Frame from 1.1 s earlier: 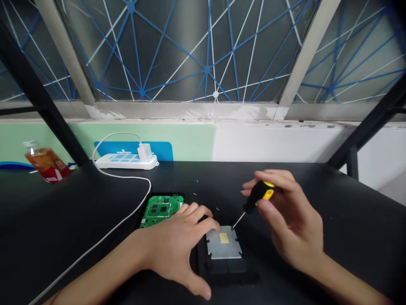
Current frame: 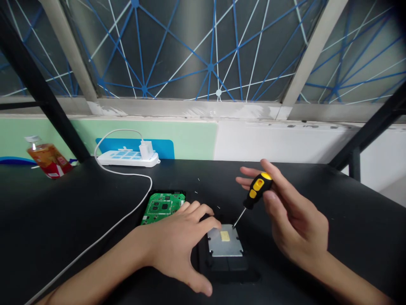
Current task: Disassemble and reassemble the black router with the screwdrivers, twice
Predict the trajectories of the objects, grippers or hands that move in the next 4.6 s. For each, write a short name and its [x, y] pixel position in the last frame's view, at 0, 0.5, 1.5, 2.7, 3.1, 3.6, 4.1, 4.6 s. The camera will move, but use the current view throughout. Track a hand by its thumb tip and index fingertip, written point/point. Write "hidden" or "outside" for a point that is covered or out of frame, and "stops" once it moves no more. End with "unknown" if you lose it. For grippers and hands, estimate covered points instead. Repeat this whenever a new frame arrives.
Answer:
black and yellow screwdriver: [254, 196] [251, 194] [254, 199] [242, 186] [232, 191] [243, 182] stops
left hand: [209, 299]/[224, 232] [210, 301]/[225, 231] [210, 303]/[225, 232] [196, 187]/[198, 190] [195, 194]/[197, 196] [195, 197]/[199, 198] [203, 206]/[202, 206] [201, 205]/[201, 205]
right hand: [265, 195]/[264, 161] [256, 196]/[264, 161] [250, 199]/[254, 172] [244, 191]/[255, 173] [236, 196]/[241, 179] [248, 183]/[259, 166] [249, 181]/[258, 166] [253, 180]/[260, 163]

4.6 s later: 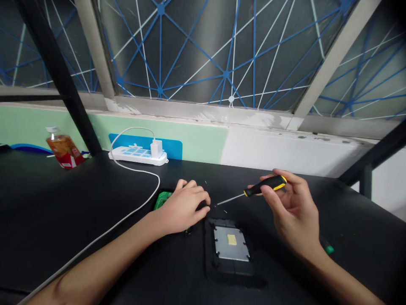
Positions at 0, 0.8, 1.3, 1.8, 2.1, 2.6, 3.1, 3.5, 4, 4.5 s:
black and yellow screwdriver: [258, 189] [274, 214] [274, 214] [281, 212] [285, 213] [288, 217] [290, 220] [272, 220] [271, 220] [281, 230]
left hand: [209, 207]/[209, 207] [235, 241]/[232, 239] [239, 257]/[234, 248] [251, 280]/[246, 261] [247, 271]/[236, 253] [246, 276]/[237, 250] outside/[244, 230] outside/[237, 224] stops
right hand: [265, 186]/[274, 171] [280, 203]/[277, 192] [280, 202]/[278, 192] [288, 201]/[287, 189] [294, 206]/[294, 190] [296, 211]/[299, 193] [302, 221]/[305, 194] [274, 227]/[267, 190] [287, 220]/[272, 181] [305, 232]/[287, 199]

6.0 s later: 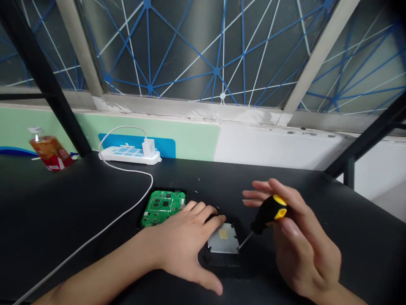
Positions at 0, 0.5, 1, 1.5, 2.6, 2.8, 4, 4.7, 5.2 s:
black and yellow screwdriver: [264, 217] [263, 216] [263, 215] [265, 219] [262, 223] [266, 222] [231, 195] [243, 197] [243, 201]
left hand: [226, 299]/[229, 220] [226, 297]/[228, 219] [225, 299]/[229, 220] [226, 300]/[230, 220] [229, 300]/[231, 223] [229, 304]/[232, 225] [190, 187]/[196, 182] [192, 193]/[199, 192] [195, 195]/[200, 196]
right hand: [286, 217]/[273, 184] [271, 216]/[269, 183] [271, 215]/[274, 181] [285, 218]/[272, 188] [251, 224]/[268, 202] [258, 223]/[271, 197] [238, 198]/[248, 187] [251, 193]/[259, 178] [251, 194]/[258, 176]

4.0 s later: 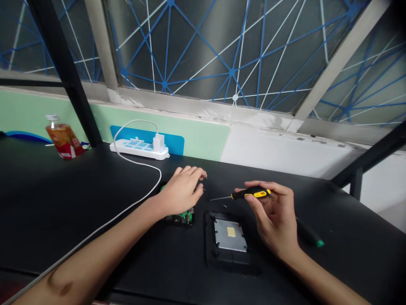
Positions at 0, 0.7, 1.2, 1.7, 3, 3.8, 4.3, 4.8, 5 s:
black and yellow screwdriver: [244, 194] [256, 197] [255, 201] [255, 202] [258, 204] stops
left hand: [200, 184]/[206, 180] [203, 190]/[209, 189] [205, 191]/[210, 193] [204, 194]/[211, 198] [207, 217]/[217, 236] [207, 223]/[219, 239] [206, 225]/[218, 239] [205, 225]/[217, 240] [202, 227]/[219, 239]
right hand: [250, 198]/[261, 188] [264, 193]/[273, 180] [263, 194]/[271, 178] [263, 195]/[270, 178] [266, 196]/[272, 179] [265, 197]/[271, 180] [266, 196]/[272, 180] [266, 200]/[272, 187] [266, 200]/[273, 187]

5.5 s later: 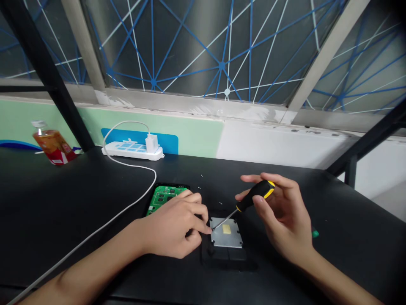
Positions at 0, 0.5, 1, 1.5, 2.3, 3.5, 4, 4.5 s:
black and yellow screwdriver: [249, 200] [227, 202] stops
left hand: [196, 230]/[214, 239] [196, 232]/[212, 240] [199, 228]/[208, 236] [218, 258]/[219, 216] [217, 282]/[218, 215] stops
right hand: [256, 198]/[262, 177] [235, 206]/[227, 187] [231, 199]/[223, 171] [237, 198]/[231, 170] [221, 200]/[221, 178] [231, 198]/[234, 164] [230, 199]/[237, 164] [230, 200]/[232, 167]

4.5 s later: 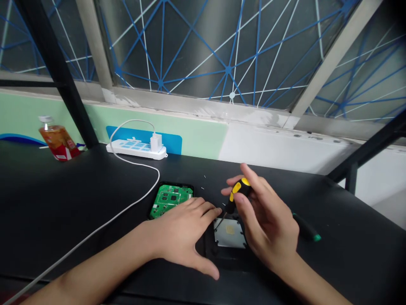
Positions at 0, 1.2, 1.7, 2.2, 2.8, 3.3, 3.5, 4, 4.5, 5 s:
black and yellow screwdriver: [235, 198] [237, 200] [238, 205] [241, 208] [254, 187] [259, 191] stops
black router half with green circuit board: [171, 201] [171, 201] [171, 201] [171, 201] [171, 201] [171, 201] [171, 201] [172, 203] [185, 231] [210, 237]
black router cover with metal plate: [230, 236] [229, 236] [229, 237] [229, 237] [250, 235] stops
left hand: [222, 279]/[224, 216] [223, 280]/[226, 215] [222, 280]/[224, 215] [223, 280]/[225, 214] [220, 279]/[226, 212] [244, 284]/[240, 214] [250, 281]/[243, 211] [161, 221]/[174, 180] [171, 261]/[190, 198] [207, 277]/[212, 207]
right hand: [238, 199]/[242, 167] [233, 200]/[238, 174] [233, 207]/[240, 177] [233, 206]/[241, 176] [245, 182]/[247, 178] [247, 180]/[249, 176] [248, 179]/[249, 174] [244, 182]/[243, 178] stops

